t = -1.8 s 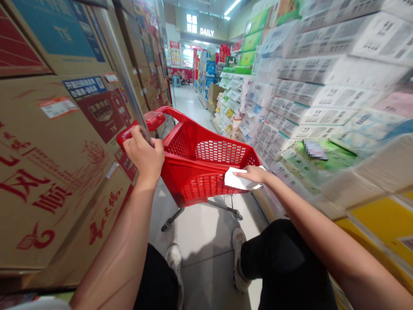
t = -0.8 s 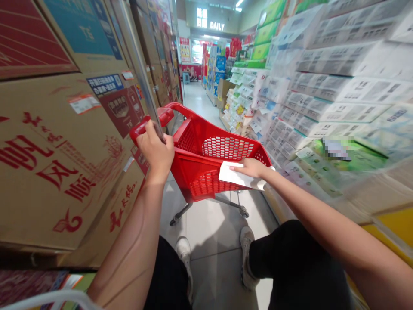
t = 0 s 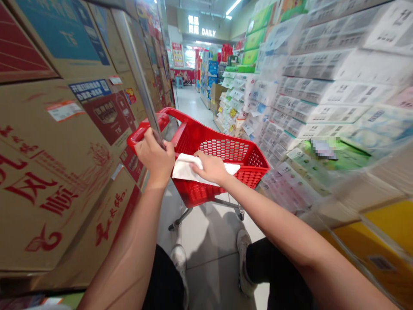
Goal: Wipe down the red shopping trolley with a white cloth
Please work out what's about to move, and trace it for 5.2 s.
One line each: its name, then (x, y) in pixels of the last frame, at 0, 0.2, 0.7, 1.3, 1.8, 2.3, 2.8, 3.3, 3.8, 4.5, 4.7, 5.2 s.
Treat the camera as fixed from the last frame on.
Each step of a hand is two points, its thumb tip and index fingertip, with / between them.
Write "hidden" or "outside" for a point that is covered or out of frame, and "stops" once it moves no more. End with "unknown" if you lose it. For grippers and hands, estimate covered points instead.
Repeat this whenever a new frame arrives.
red shopping trolley: (203, 152) (203, 156) (203, 156) (198, 162) (204, 157) (198, 160) (209, 151) (200, 159) (201, 159) (200, 159) (204, 160) (205, 156)
white cloth: (199, 171) (223, 175) (221, 176) (234, 182) (204, 177) (228, 177) (203, 173) (239, 178) (237, 176) (236, 177) (233, 178) (220, 175)
left hand: (167, 145)/(157, 132) (163, 144)/(153, 132) (165, 144)/(155, 131) (156, 146)/(146, 134) (164, 144)/(155, 133) (153, 145)/(142, 132) (171, 143)/(159, 130) (161, 142)/(148, 128) (165, 143)/(151, 129) (161, 143)/(142, 126) (166, 144)/(148, 126) (164, 143)/(145, 126)
right hand: (190, 166)/(195, 158) (219, 166)/(222, 158) (211, 167)/(218, 165) (226, 173)/(238, 174) (197, 166)/(207, 167) (221, 170)/(230, 169) (193, 162)/(203, 161) (234, 171)/(241, 171) (226, 167)/(228, 168) (233, 169)/(242, 170) (222, 168)/(232, 169) (211, 166)/(222, 166)

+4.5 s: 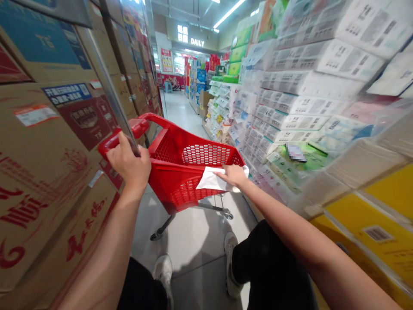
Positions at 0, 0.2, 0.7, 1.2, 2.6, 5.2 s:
white cloth: (219, 180) (216, 181) (203, 178) (209, 182) (197, 179) (195, 196)
left hand: (142, 149)/(122, 132) (148, 149)/(130, 132) (146, 149)/(126, 132) (149, 150)/(128, 132) (138, 149)/(116, 130) (168, 172)/(161, 156)
right hand: (215, 173)/(225, 173) (205, 172)/(216, 172) (194, 170)/(206, 170) (198, 172)/(212, 173) (188, 171)/(201, 172) (194, 197)/(206, 189)

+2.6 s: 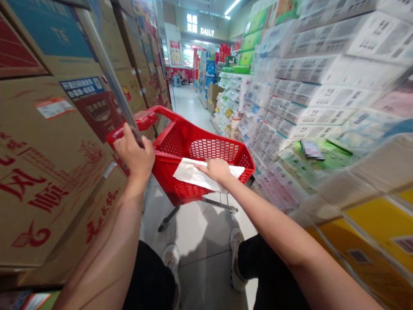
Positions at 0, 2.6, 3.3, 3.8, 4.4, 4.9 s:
white cloth: (204, 174) (202, 191) (199, 194) (194, 192) (194, 191) (196, 188)
left hand: (146, 141)/(126, 123) (176, 166)/(169, 150) (172, 170)/(171, 151) (169, 169)/(169, 150) (174, 167)/(174, 151) (175, 165)/(175, 150)
right hand: (195, 166)/(208, 168) (201, 192)/(213, 185) (198, 194)/(212, 188) (190, 194)/(203, 187) (186, 195)/(196, 189) (180, 196)/(190, 191)

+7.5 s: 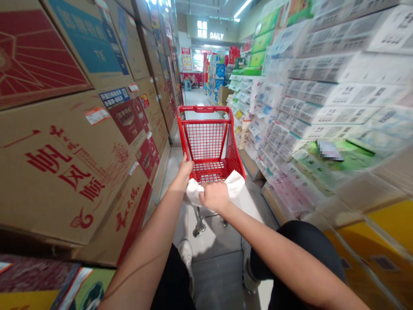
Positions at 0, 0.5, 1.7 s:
right hand: (203, 191)/(206, 191) (220, 192)/(224, 189) (205, 198)/(210, 192)

